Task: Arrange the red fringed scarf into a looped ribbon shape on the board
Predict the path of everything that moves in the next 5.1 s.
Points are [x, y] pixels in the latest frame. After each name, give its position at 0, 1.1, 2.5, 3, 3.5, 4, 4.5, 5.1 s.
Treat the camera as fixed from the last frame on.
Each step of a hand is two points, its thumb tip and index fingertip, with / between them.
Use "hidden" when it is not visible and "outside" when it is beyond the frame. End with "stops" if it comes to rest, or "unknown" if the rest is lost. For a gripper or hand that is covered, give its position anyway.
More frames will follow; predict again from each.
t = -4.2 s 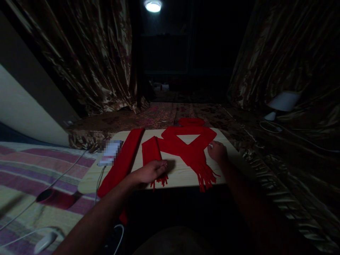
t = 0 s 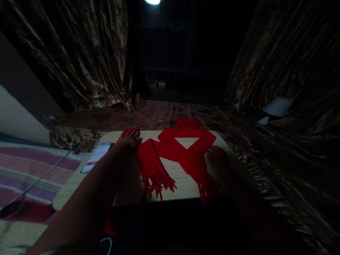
right hand: [210, 151]/[209, 150] [210, 150]/[209, 149] [210, 150]/[209, 148] [209, 150]/[208, 147] [185, 154]/[185, 150] [185, 156]/[184, 151] [183, 157]/[182, 152] [200, 149]/[199, 149]

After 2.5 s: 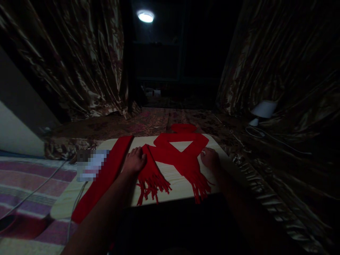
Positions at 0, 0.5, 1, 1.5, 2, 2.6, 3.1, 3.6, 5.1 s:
left hand: [144, 154]/[140, 148] [145, 153]/[140, 148] [143, 154]/[138, 148] [143, 154]/[138, 148] [141, 156]/[138, 148] [143, 156]/[138, 149] [141, 154]/[139, 149] [126, 152]/[123, 147] unknown
right hand: [203, 152]/[203, 151] [202, 152]/[201, 149] [179, 157]/[179, 153] [179, 159]/[178, 154] [178, 160]/[176, 155] [193, 152]/[193, 151] [195, 153]/[194, 154] [204, 150]/[205, 147] [203, 151]/[203, 149]

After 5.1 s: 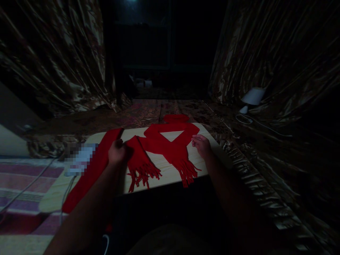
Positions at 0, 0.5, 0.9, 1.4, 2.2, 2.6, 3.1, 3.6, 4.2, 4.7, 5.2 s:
right hand: [192, 139]/[193, 137] [191, 139]/[193, 137] [191, 139]/[192, 137] [191, 139]/[192, 137] [189, 140]/[191, 139] [187, 148]/[184, 146] [192, 150]/[190, 148] stops

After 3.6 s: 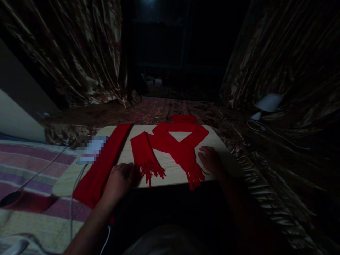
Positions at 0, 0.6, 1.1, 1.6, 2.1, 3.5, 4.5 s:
left hand: [135, 168]/[136, 171] [144, 183]/[144, 182] [142, 175]/[147, 174] unknown

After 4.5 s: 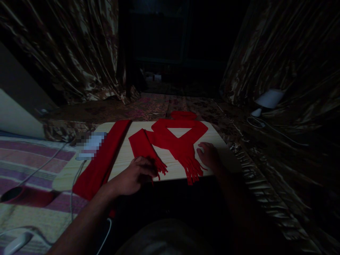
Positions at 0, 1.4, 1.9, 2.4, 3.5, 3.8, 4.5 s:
left hand: [149, 177]/[157, 175] [148, 167]/[155, 166] [151, 175]/[159, 173] [155, 190]/[166, 194] [140, 136]/[138, 132] [140, 132]/[138, 132] [133, 133]/[133, 128]

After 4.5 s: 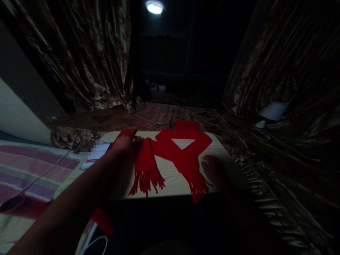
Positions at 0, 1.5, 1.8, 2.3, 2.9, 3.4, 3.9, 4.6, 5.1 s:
right hand: [204, 161]/[203, 159] [177, 155]/[178, 148] [177, 155]/[178, 148] [177, 155]/[178, 148] [177, 155]/[178, 148] [177, 155]/[178, 148] [177, 155]/[178, 148] [205, 152]/[202, 149] [204, 152]/[202, 151]

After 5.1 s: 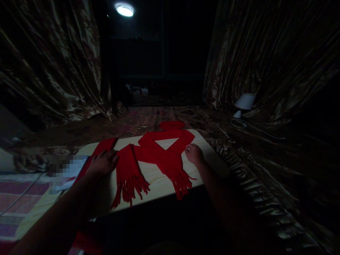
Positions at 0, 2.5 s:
red fringed scarf: [157, 155] [181, 149]
left hand: [117, 158]/[118, 152] [166, 166]/[168, 156]
right hand: [187, 149]/[186, 148] [218, 129]/[217, 131]

